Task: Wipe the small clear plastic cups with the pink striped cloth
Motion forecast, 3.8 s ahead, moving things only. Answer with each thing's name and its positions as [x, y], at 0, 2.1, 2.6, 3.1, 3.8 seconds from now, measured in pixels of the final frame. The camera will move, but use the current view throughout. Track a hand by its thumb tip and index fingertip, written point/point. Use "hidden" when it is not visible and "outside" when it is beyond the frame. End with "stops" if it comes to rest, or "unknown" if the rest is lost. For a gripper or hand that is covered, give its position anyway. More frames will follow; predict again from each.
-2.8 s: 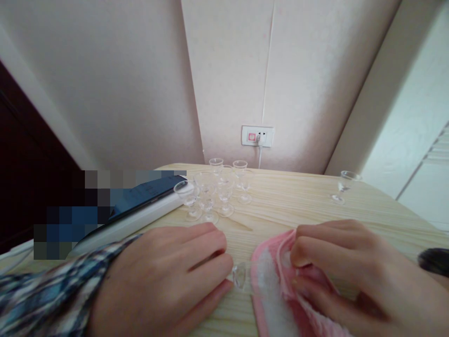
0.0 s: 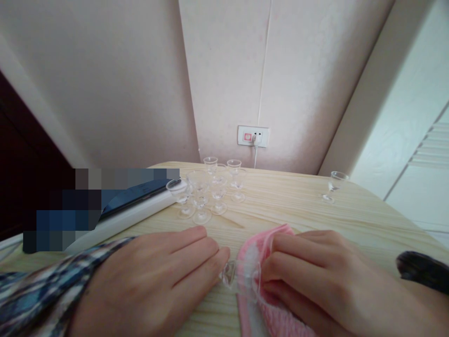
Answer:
pink and white striped cloth: [267, 295] [280, 283] [280, 283] [280, 283] [279, 286]
small clear plastic stemmed cup: [239, 276] [313, 182] [315, 182] stops
right hand: [271, 291]/[279, 301] [320, 179]/[305, 172] [320, 177]/[309, 174] [309, 191]/[296, 179] [289, 243]/[279, 247]

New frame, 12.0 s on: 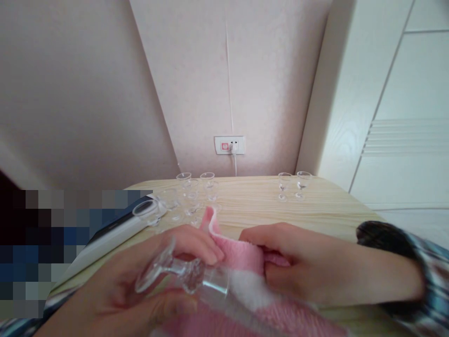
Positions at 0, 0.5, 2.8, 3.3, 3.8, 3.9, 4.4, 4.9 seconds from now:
pink and white striped cloth: [249, 290] [258, 292] [216, 302] [212, 303] [214, 302] [214, 305] [217, 305] [230, 306]
small clear plastic stemmed cup: [189, 275] [206, 281] hidden [226, 262] [226, 266] [226, 268] [229, 269] [230, 270]
left hand: [196, 294]/[206, 264] [215, 306]/[228, 278] unknown
right hand: [267, 269]/[256, 279] [285, 244]/[275, 240] [258, 263]/[230, 222] [261, 273]/[222, 270] [254, 286]/[234, 284] [252, 283]/[233, 284] [264, 287]/[226, 271] [262, 289]/[223, 264]

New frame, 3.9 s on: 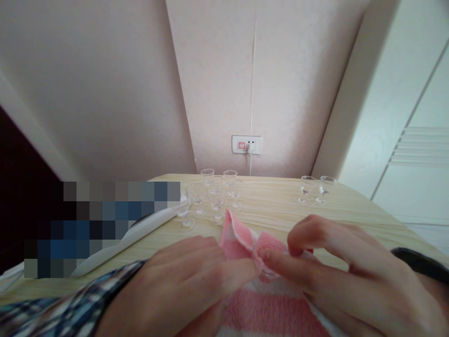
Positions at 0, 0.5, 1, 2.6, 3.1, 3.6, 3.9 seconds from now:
pink and white striped cloth: [258, 295] [260, 296] [273, 298] [263, 272] [260, 274] [264, 281] [262, 280]
left hand: [222, 298]/[259, 285] [228, 300]/[257, 269] [226, 300]/[262, 274] [244, 252]/[257, 269] [245, 271]/[262, 270] [241, 265]/[260, 266] [235, 272]/[262, 268]
right hand: [300, 279]/[276, 278] [305, 285]/[269, 264] [299, 287]/[263, 258] [275, 290]/[266, 281] [275, 292]/[265, 281] [280, 298]/[263, 284] [281, 287]/[264, 275]

